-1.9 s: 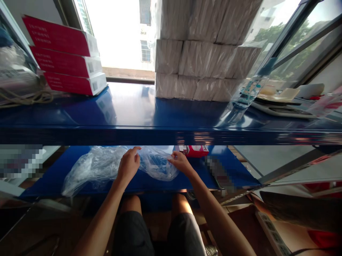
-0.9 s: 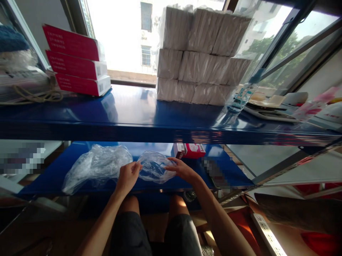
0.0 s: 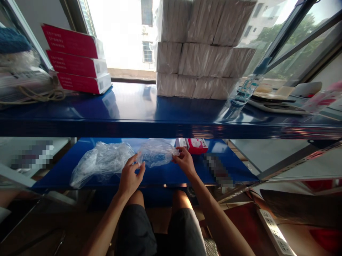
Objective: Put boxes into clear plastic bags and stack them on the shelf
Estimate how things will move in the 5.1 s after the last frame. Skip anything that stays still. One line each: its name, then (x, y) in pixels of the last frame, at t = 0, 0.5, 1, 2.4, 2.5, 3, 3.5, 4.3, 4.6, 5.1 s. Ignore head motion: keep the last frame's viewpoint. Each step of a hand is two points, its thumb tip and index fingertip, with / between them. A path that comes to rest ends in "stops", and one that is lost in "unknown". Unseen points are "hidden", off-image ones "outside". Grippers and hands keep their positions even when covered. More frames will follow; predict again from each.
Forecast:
clear plastic bag: (157, 153) (155, 161) (158, 170) (144, 190) (134, 184) (110, 160) (112, 163) hidden hidden hidden
left hand: (145, 163)/(145, 169) (154, 177)/(150, 185) (151, 149)/(151, 147) (133, 180)/(133, 171) (115, 180)/(116, 176) (99, 145)/(99, 139) (113, 157)/(116, 149) (162, 93)/(166, 93) (162, 71)/(163, 67) (159, 77)/(160, 62)
right hand: (172, 156)/(175, 151) (173, 156)/(175, 151) (167, 159)/(166, 157) (146, 158)/(148, 158) (143, 150)/(146, 150) (124, 143)/(127, 142) (122, 156)/(120, 152) (182, 140)/(175, 139) (190, 63)/(187, 67) (173, 68)/(170, 64)

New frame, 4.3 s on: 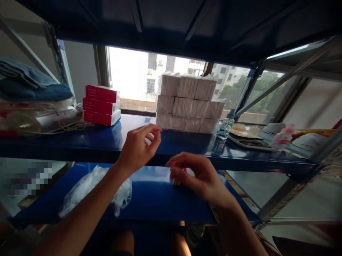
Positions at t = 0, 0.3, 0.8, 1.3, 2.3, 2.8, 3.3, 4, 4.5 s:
bundle of flat white boxes: (169, 85) (169, 85) (169, 85) (168, 88) (167, 76) (167, 178) (157, 198) (157, 198) (154, 201)
clear plastic bag: (169, 84) (169, 84) (169, 84) (168, 86) (167, 73) (168, 169) (158, 197) (158, 197) (152, 198)
left hand: (159, 134)/(162, 133) (161, 115)/(162, 112) (158, 117)/(160, 108) (155, 115)/(154, 101) (154, 105)/(150, 96) (144, 188)/(130, 148) (149, 210)/(150, 186) (151, 198)/(149, 200) (147, 186)/(149, 184)
right hand: (170, 169)/(166, 168) (179, 113)/(178, 115) (169, 114)/(167, 110) (154, 84)/(164, 72) (172, 69)/(178, 55) (191, 180)/(188, 153) (167, 209)/(164, 188) (168, 199)/(167, 199) (164, 198)/(163, 186)

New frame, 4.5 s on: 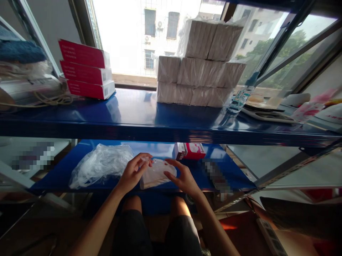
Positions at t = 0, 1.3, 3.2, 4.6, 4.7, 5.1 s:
bundle of flat white boxes: (158, 174) (160, 171) (172, 154) (175, 154) stops
clear plastic bag: (156, 172) (161, 183) (160, 174) (161, 159) (159, 159) (162, 179)
left hand: (150, 162)/(152, 160) (151, 183)/(151, 159) (161, 179)/(162, 170) (145, 168)/(145, 172) (147, 171)/(147, 175) (145, 173)/(144, 177)
right hand: (167, 172)/(167, 162) (174, 181)/(168, 163) (165, 144)/(169, 140) (169, 180)/(173, 181) (166, 176)/(171, 180) (177, 171)/(179, 182)

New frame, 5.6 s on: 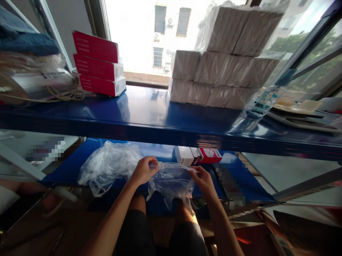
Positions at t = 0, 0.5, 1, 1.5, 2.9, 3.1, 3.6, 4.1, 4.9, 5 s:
clear plastic bag: (171, 183) (124, 162) (119, 166) (119, 162) hidden hidden hidden hidden hidden hidden
bundle of flat white boxes: (226, 31) (226, 31) (226, 31) (226, 31) (220, 42) (220, 41) outside (184, 190) (169, 172) (169, 173)
clear plastic bag: (221, 29) (221, 29) (221, 29) (221, 29) (219, 40) (220, 38) outside (190, 187) (171, 172) (171, 172)
left hand: (159, 167)/(159, 164) (106, 154)/(110, 148) (114, 152)/(121, 147) (118, 158)/(122, 150) (207, 65)/(204, 42) (203, 68)/(201, 40) (191, 28)/(188, 12) unknown
right hand: (188, 169)/(189, 171) (138, 148)/(140, 147) (127, 149)/(127, 143) (126, 156)/(124, 153) (210, 26)/(219, 5) (205, 28)/(211, 5) outside (231, 231)/(225, 179) (174, 179)/(173, 172) (175, 177)/(173, 175)

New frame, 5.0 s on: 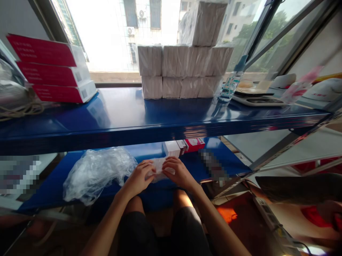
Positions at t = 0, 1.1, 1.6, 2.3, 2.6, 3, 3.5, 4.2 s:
bundle of flat white boxes: (158, 169) (159, 172) (159, 169) (156, 169) (156, 166) (161, 148) (162, 149) (163, 152)
clear plastic bag: (158, 169) (158, 177) (159, 181) (159, 181) (159, 181) (161, 175) (157, 175) (153, 174)
left hand: (154, 174)/(158, 172) (148, 182)/(152, 169) (152, 184)/(150, 162) (152, 180)/(145, 157) (148, 178)/(140, 154) (157, 173)/(159, 164) (158, 178)/(157, 169) (135, 169)/(136, 172)
right hand: (163, 172)/(161, 170) (171, 175)/(168, 171) (173, 180)/(166, 161) (164, 177)/(155, 159) (161, 170)/(158, 150) (157, 136)/(158, 137) (157, 147)/(159, 143) (173, 159)/(175, 160)

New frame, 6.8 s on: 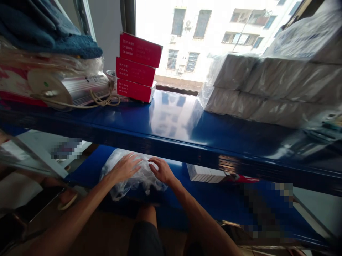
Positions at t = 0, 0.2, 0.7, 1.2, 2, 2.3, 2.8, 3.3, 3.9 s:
clear plastic bag: (140, 174) (148, 175) hidden hidden hidden hidden hidden hidden hidden
plastic-wrapped bundle of printed flat boxes: (310, 36) (310, 36) (310, 36) (322, 40) (271, 145) (223, 214) (190, 192) (192, 192) (198, 197)
right hand: (149, 166)/(146, 162) (162, 167)/(157, 165) outside/(324, 225) outside unknown

